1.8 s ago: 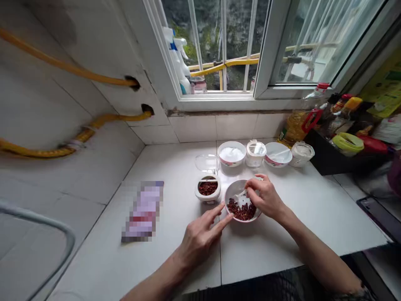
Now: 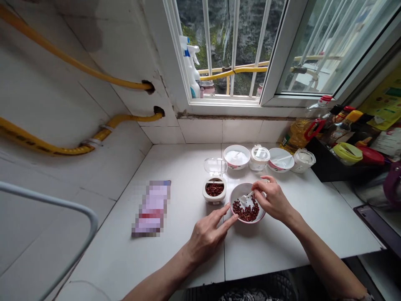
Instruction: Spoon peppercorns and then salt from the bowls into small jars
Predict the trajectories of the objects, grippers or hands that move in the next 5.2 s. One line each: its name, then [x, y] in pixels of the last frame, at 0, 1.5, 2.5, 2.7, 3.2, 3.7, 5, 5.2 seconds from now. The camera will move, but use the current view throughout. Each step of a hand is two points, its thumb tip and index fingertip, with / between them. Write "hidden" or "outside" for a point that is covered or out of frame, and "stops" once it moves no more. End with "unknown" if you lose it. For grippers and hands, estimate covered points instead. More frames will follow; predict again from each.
small white plastic spoon: [247, 196] [233, 181] [242, 196] [244, 195] [242, 200] [244, 197] [242, 198] [242, 200]
right hand: [255, 190]/[251, 195] [248, 177]/[246, 178] [251, 189]/[247, 193] [254, 188]/[251, 189] [251, 192]/[248, 196] [253, 188]/[251, 189] [250, 191]/[247, 194] [251, 192]/[248, 193]

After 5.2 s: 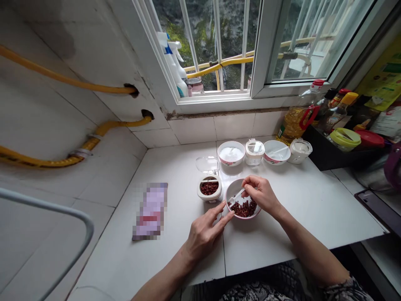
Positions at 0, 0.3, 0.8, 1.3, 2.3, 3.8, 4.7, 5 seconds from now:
small white plastic spoon: [237, 196] [240, 193] [239, 194] [237, 197] [239, 194] [238, 195] [240, 192] [236, 186]
right hand: [246, 187]/[243, 189] [249, 184]/[246, 187] [249, 184]/[245, 186] [245, 188]/[243, 191] [248, 183]/[247, 184] [247, 186]/[244, 188] [249, 184]/[246, 186] [247, 177]/[246, 180]

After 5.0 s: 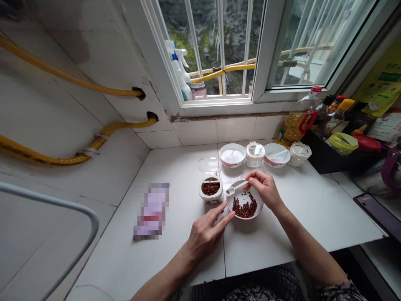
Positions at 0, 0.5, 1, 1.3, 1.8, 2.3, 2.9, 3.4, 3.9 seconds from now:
small white plastic spoon: [237, 187] [234, 182] [241, 199] [240, 199] [243, 196] [240, 197] [238, 203] [241, 196] [223, 183]
right hand: [247, 178]/[246, 181] [248, 180]/[244, 183] [247, 191]/[245, 197] [249, 189]/[247, 194] [249, 187]/[246, 192] [250, 186]/[247, 189] [247, 191]/[244, 196] [250, 185]/[248, 186] [236, 182]/[232, 182]

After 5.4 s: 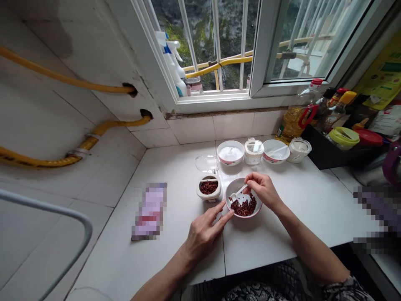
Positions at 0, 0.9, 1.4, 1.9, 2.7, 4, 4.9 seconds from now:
small white plastic spoon: [239, 192] [228, 179] [236, 197] [238, 193] [233, 183] [240, 192] [220, 180]
right hand: [248, 183]/[245, 184] [243, 180]/[236, 183] [244, 188]/[240, 193] [248, 184]/[245, 186] [244, 175]/[243, 177] [250, 182]/[247, 184] [241, 183]/[233, 186]

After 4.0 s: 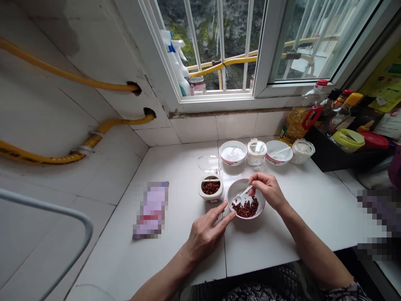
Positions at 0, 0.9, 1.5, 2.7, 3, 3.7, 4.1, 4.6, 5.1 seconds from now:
small white plastic spoon: [242, 193] [223, 181] [245, 194] [242, 188] [224, 180] [238, 197] [240, 194] [243, 191] [240, 196]
right hand: [252, 183]/[250, 185] [244, 184]/[236, 187] [250, 188]/[246, 195] [252, 178]/[250, 180] [237, 179]/[233, 180] [245, 188]/[241, 194] [248, 185]/[246, 187] [250, 184]/[246, 188] [247, 187]/[245, 190]

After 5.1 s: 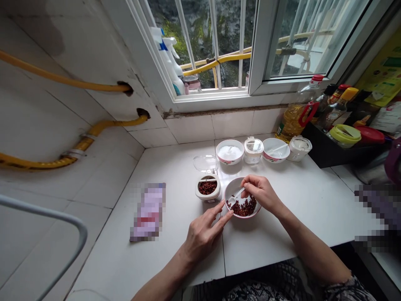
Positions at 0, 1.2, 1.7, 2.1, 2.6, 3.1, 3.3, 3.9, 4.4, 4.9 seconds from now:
small white plastic spoon: [237, 195] [238, 186] [218, 181] [241, 185] [242, 188] [237, 196] [237, 195] [241, 192] [239, 194] [230, 181]
right hand: [244, 185]/[242, 189] [247, 177]/[245, 179] [231, 183]/[223, 186] [249, 177]/[246, 182] [249, 181]/[245, 186] [243, 185]/[241, 189] [244, 185]/[243, 188] [247, 184]/[244, 189] [244, 184]/[244, 188] [242, 172]/[240, 174]

